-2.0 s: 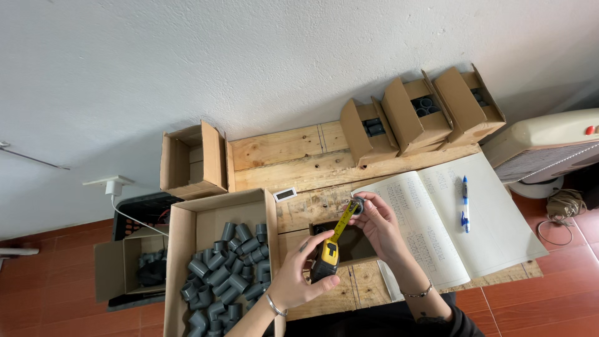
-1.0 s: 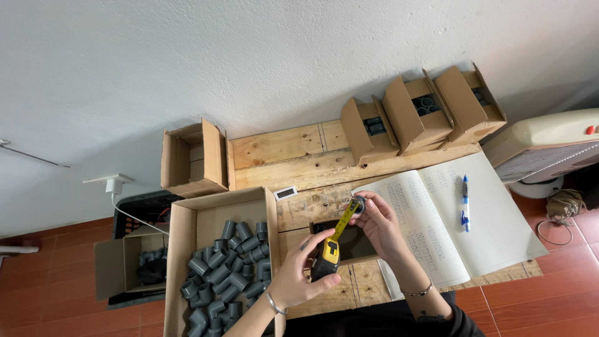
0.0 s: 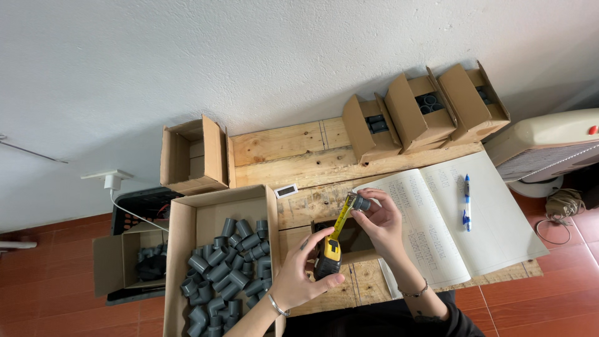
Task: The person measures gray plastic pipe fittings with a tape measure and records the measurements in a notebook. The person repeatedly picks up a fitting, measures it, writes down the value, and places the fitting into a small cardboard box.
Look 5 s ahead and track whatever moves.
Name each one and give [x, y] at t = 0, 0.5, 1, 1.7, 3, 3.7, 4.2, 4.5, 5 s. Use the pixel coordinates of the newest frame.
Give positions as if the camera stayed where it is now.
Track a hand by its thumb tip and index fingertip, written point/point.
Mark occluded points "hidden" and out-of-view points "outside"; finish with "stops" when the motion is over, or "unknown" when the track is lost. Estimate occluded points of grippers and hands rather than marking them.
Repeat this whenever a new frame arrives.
yellow and black tape measure: [328, 257] [329, 258] [329, 258] [328, 260] [328, 258] [329, 258] [318, 249] [292, 217] [300, 208]
gray plastic pipe fitting: [361, 203] [361, 204] [361, 204] [363, 203] [364, 206] [364, 206] [362, 207] [362, 212] [356, 224]
left hand: [343, 276]/[336, 230] [343, 275]/[335, 229] [344, 275]/[335, 229] [340, 278]/[336, 231] [342, 275]/[336, 231] [343, 275]/[336, 231] [331, 272]/[321, 223] [307, 230]/[297, 195] [302, 211]/[310, 203]
right hand: [354, 214]/[363, 198] [354, 214]/[362, 199] [355, 214]/[362, 199] [357, 212]/[360, 188] [355, 212]/[362, 197] [355, 213]/[362, 198] [357, 215]/[366, 201] [358, 218]/[364, 201] [357, 228]/[355, 212]

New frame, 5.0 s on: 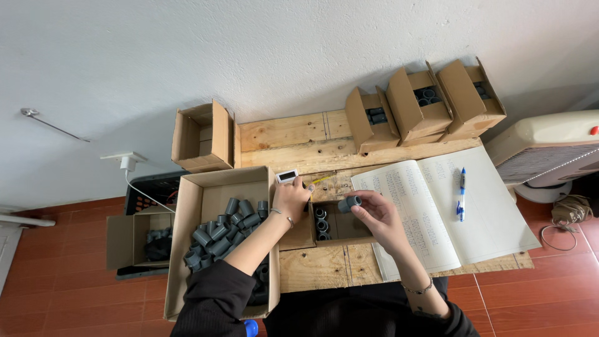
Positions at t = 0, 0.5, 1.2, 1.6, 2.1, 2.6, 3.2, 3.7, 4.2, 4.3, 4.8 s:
gray plastic pipe fitting: [349, 203] [341, 221] [336, 237] stops
blue and white pen: [461, 194] [461, 194] [461, 194] [461, 194] [461, 194] [475, 185] [477, 178] [477, 179] [463, 187] stops
left hand: [302, 196]/[309, 189] [329, 236]/[326, 211] [329, 249]/[324, 206] [329, 250]/[324, 206] [327, 247]/[326, 207] [327, 245]/[324, 202] [327, 245]/[325, 201] [327, 245]/[325, 201] [327, 245]/[325, 201] [327, 245]/[325, 201] [322, 231]/[322, 195]
right hand: [349, 206]/[349, 192] [347, 225]/[338, 216] [340, 242]/[337, 234] [336, 244]/[335, 237] [429, 177]/[424, 167] [486, 173]/[478, 165] [457, 176]/[455, 177] [459, 178]/[455, 180] [480, 185]/[465, 174] [483, 188]/[465, 173] [432, 186]/[421, 174]

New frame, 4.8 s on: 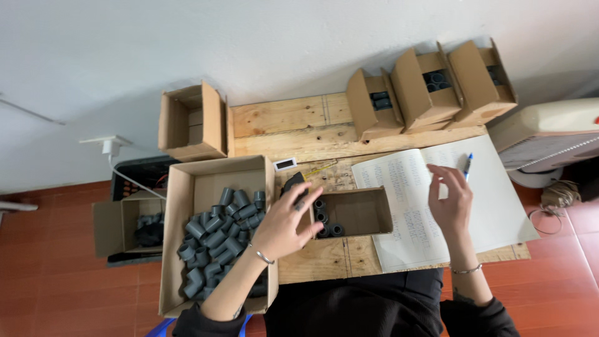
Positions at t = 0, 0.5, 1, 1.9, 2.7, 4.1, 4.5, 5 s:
yellow and black tape measure: [294, 184] [294, 184] [294, 184] [298, 184] [324, 226] stops
gray plastic pipe fitting: [259, 199] [258, 195] [261, 179] [348, 181] [354, 175] stops
left hand: [323, 226]/[323, 188] [259, 211]/[257, 190] [267, 197]/[259, 171] [299, 191]/[305, 177] [331, 246]/[336, 205] stops
right hand: [436, 178]/[426, 166] [382, 188]/[370, 183] [346, 201]/[337, 193] [344, 191]/[347, 170] [352, 185]/[352, 167] stops

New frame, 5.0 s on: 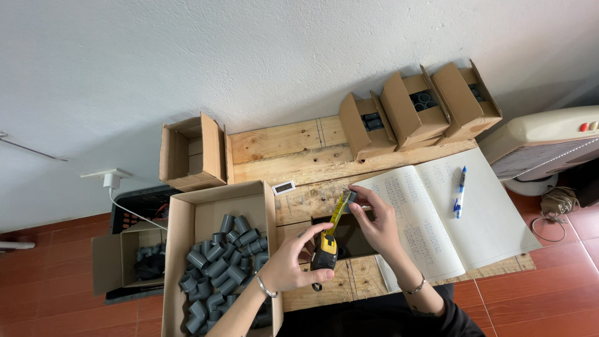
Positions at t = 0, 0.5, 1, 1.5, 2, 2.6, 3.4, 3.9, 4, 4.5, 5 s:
right hand: [350, 204]/[350, 189] [351, 204]/[350, 189] [351, 204]/[350, 189] [354, 203]/[358, 191] [365, 198]/[355, 195] [364, 199]/[354, 195] [364, 199]/[353, 195] [354, 207]/[358, 192] [352, 209]/[357, 192] stops

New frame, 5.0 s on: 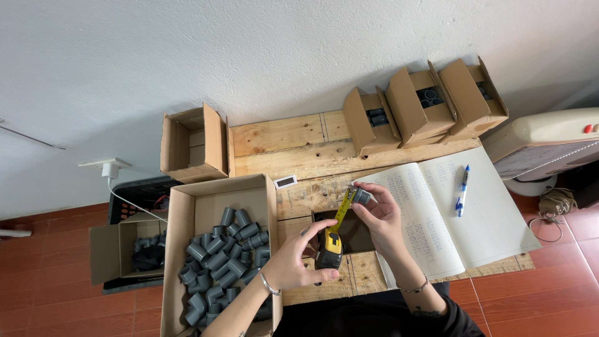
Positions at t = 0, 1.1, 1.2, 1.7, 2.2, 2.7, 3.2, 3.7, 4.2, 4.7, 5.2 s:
yellow and black tape measure: [330, 251] [331, 252] [331, 253] [330, 250] [330, 250] [330, 250] [330, 250] [315, 232] [297, 205] [303, 213] [296, 211]
gray plastic pipe fitting: [360, 197] [366, 196] [363, 195] [363, 196] [363, 196] [363, 196] [363, 197] [367, 194] [365, 202] [339, 223] [337, 235]
left hand: [338, 274]/[338, 223] [338, 276]/[339, 224] [338, 277]/[340, 226] [339, 274]/[338, 223] [338, 274]/[339, 223] [338, 273]/[338, 223] [339, 274]/[339, 222] [327, 259]/[321, 207] [299, 223]/[301, 194] [299, 222]/[307, 196] [338, 258]/[336, 215]
right hand: [354, 207]/[362, 189] [359, 202]/[362, 185] [357, 202]/[363, 180] [355, 203]/[362, 187] [355, 203]/[362, 188] [355, 203]/[362, 189] [355, 204]/[363, 188] [357, 202]/[368, 186] [359, 208]/[360, 194] [347, 229]/[342, 217] [336, 232]/[342, 224]

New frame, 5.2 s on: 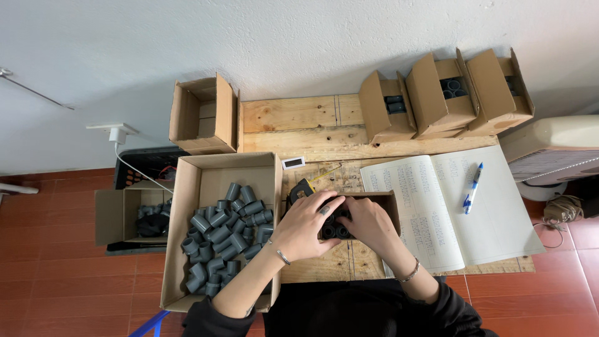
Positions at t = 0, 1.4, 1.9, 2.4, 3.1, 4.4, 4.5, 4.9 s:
blue and white pen: [473, 188] [473, 188] [473, 188] [491, 182] [506, 179] [498, 189] stops
left hand: [341, 241]/[343, 199] [339, 245]/[342, 202] [342, 238]/[345, 202] [343, 234]/[345, 196] [343, 238]/[344, 194] [344, 237]/[347, 196] [339, 226]/[344, 196] [246, 206]/[244, 192]
right hand: [340, 216]/[347, 209] [346, 220]/[344, 214] [465, 172]/[466, 162] [490, 189]/[488, 175] [474, 177]/[471, 180] [490, 189]/[480, 174] [464, 186]/[454, 171] [384, 195]/[374, 191]

